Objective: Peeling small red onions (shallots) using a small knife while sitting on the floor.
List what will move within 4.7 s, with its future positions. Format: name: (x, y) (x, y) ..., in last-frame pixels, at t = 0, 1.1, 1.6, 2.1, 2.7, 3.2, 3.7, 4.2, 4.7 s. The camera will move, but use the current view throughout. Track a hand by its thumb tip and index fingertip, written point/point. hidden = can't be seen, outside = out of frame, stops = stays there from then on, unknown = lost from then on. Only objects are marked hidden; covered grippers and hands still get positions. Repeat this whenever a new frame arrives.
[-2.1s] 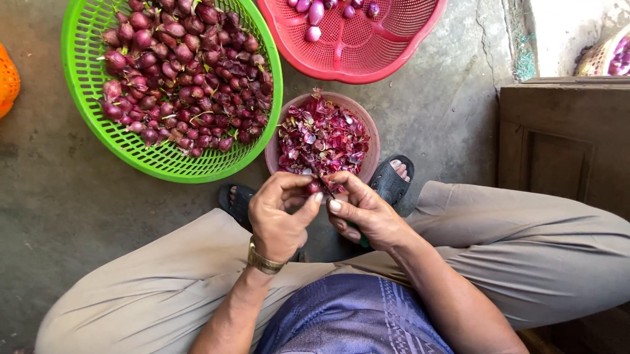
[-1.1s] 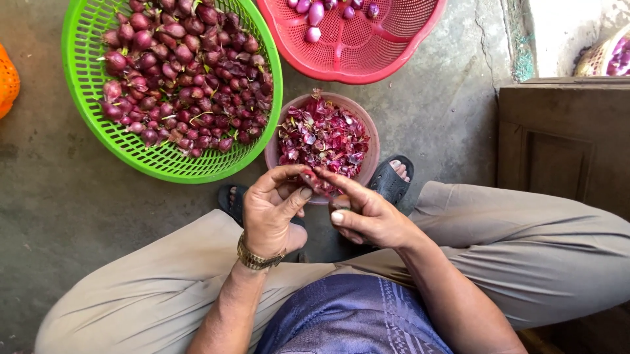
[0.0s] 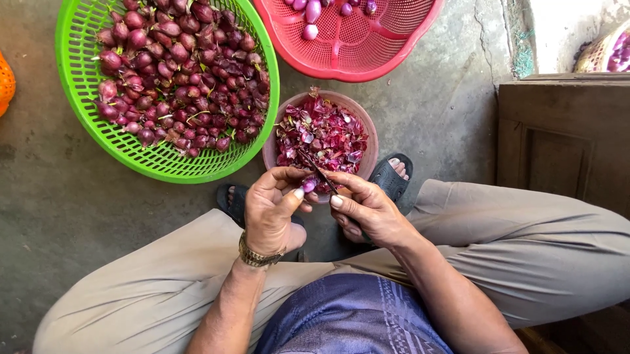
small knife with green handle: (333, 191) (341, 185) (342, 194) (344, 179) (346, 181) (346, 178) (331, 179) (337, 201) (324, 205)
small red shallot: (308, 184) (306, 183) (304, 177) (307, 164) hidden hidden hidden hidden hidden
small red shallot: hidden hidden hidden hidden hidden hidden (247, 95) (303, 164) (298, 183)
left hand: (303, 189)/(300, 174) (300, 187)/(303, 173) (303, 179)/(300, 165) (301, 168)/(304, 154) (222, 118)/(219, 111) (251, 107)/(245, 95) (253, 110)/(251, 98) (302, 179)/(297, 155) (307, 192)/(295, 174)
right hand: (338, 199)/(326, 174) (342, 192)/(334, 164) (341, 197)/(331, 155) (344, 178)/(337, 149) (334, 194)/(345, 154) (328, 183)/(322, 182) (331, 193)/(318, 164) (338, 198)/(319, 163) (331, 219)/(313, 183)

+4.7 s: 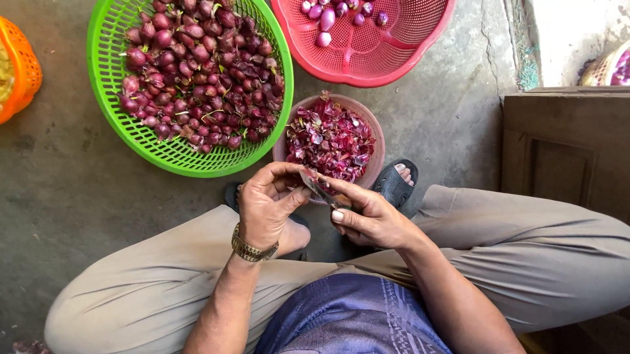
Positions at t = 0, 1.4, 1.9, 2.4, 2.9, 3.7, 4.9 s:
small knife with green handle: (330, 202) (330, 194) (334, 192) (332, 197) (335, 197) (344, 191) (346, 187)
small red shallot: (306, 179) (312, 180) (324, 188) (315, 180) stops
left hand: (314, 188)/(303, 171) (321, 186)/(307, 172) (333, 194)/(324, 183) (317, 187)/(310, 173) (318, 186)/(310, 173) (320, 184)/(317, 170) (314, 182)/(314, 168)
right hand: (336, 215)/(320, 180) (339, 211)/(327, 173) (339, 201)/(331, 179) (340, 212)/(324, 176) (340, 212)/(323, 174) (346, 197)/(337, 169) (351, 195)/(338, 161)

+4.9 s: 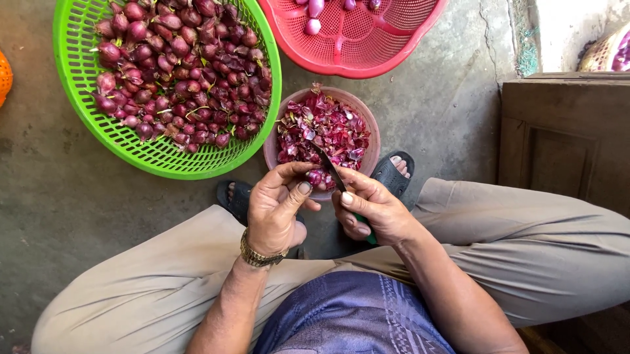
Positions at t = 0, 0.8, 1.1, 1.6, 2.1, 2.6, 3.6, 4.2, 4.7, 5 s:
small knife with green handle: (342, 188) (332, 194) (333, 196) (343, 186) (338, 190) (341, 194) (341, 189) (360, 170) (373, 166) (347, 181)
small red shallot: (313, 178) (314, 177) (313, 176) (317, 176) (317, 178) (316, 179) (315, 178) (310, 163) hidden hidden
round red shallot: (145, 130) (145, 130) (145, 130) (145, 130) (145, 130) (145, 130) (145, 130) (145, 130) (180, 126) (202, 124)
left hand: (308, 184)/(307, 169) (324, 185)/(305, 180) (325, 183)/(305, 178) (319, 185)/(308, 174) (321, 186)/(306, 179) (319, 186)/(310, 165) (310, 184)/(309, 169) (300, 162)/(307, 149) (157, 109)/(142, 103) (160, 117)/(150, 110)
right hand: (347, 196)/(333, 161) (337, 204)/(319, 169) (336, 208)/(317, 166) (347, 195)/(330, 158) (341, 198)/(326, 164) (347, 198)/(329, 164) (346, 196)/(331, 162) (361, 171)/(356, 138) (357, 172)/(351, 179) (339, 189)/(339, 163)

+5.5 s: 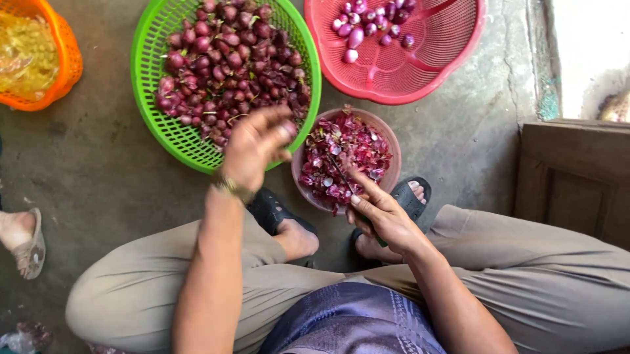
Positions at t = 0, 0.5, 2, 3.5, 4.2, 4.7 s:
small knife with green handle: (354, 197) (363, 210) (365, 205) (351, 203) (359, 203) (355, 206)
round red shallot: (285, 126) (327, 189) (332, 184) (339, 192) (334, 181) (336, 187)
left hand: (288, 129)/(288, 112) (332, 199)/(326, 179) (332, 192)/(328, 178) (345, 198)/(334, 191) (333, 192)/(328, 171) (337, 195)/(328, 182)
right hand: (357, 198)/(347, 169) (365, 214)/(349, 180) (360, 199)/(352, 172) (354, 216)/(345, 190) (359, 214)/(348, 170) (356, 221)/(342, 180)

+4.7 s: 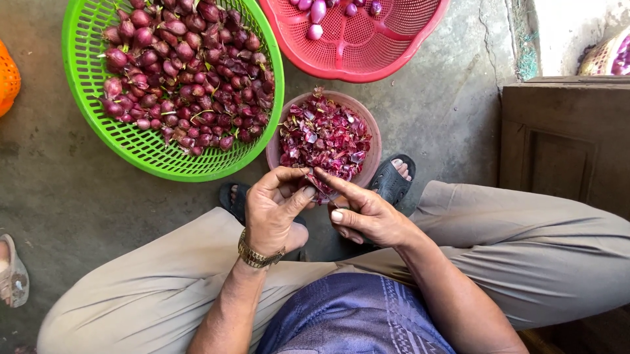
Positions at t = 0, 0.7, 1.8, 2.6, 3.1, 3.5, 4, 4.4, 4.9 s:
small knife with green handle: (333, 200) (333, 199) (333, 198) (336, 195) (339, 188) (351, 175) (339, 194) stops
left hand: (313, 190)/(303, 176) (312, 187)/(300, 174) (311, 189)/(301, 176) (321, 194)/(306, 175) (306, 188)/(301, 167) (302, 188)/(301, 163) (317, 190)/(309, 172) (315, 191)/(306, 175) (311, 190)/(302, 173)
right hand: (336, 216)/(317, 173) (335, 215)/(319, 170) (334, 214)/(317, 170) (340, 204)/(325, 173) (340, 195)/(327, 166) (348, 177)/(343, 144) (342, 204)/(324, 163) (344, 194)/(330, 162) (340, 197)/(325, 167)

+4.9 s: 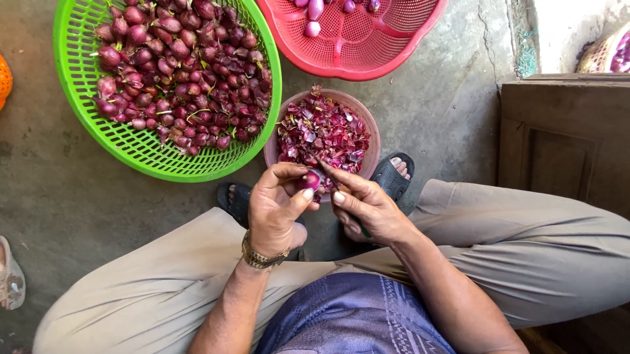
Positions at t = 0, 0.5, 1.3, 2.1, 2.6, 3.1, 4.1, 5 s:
small knife with green handle: (338, 191) (347, 177) (333, 195) (348, 182) (350, 177) (350, 180) (335, 200) (326, 196)
round red shallot: (310, 180) (309, 177) (308, 176) (305, 175) (313, 86) hidden hidden hidden
small red shallot: (139, 123) (139, 123) (139, 123) (139, 123) (139, 123) (183, 140) (306, 187) (316, 195)
left hand: (310, 190)/(301, 174) (302, 181)/(307, 159) (317, 185)/(302, 175) (299, 182)/(300, 170) (246, 95)/(240, 72) (149, 105)/(145, 108) (310, 197)/(301, 176) (318, 195)/(308, 185)
right hand: (340, 198)/(324, 167) (346, 182)/(338, 151) (336, 206)/(319, 166) (345, 180)/(338, 147) (349, 172)/(342, 147) (330, 191)/(338, 154) (338, 217)/(319, 176) (332, 210)/(318, 180)

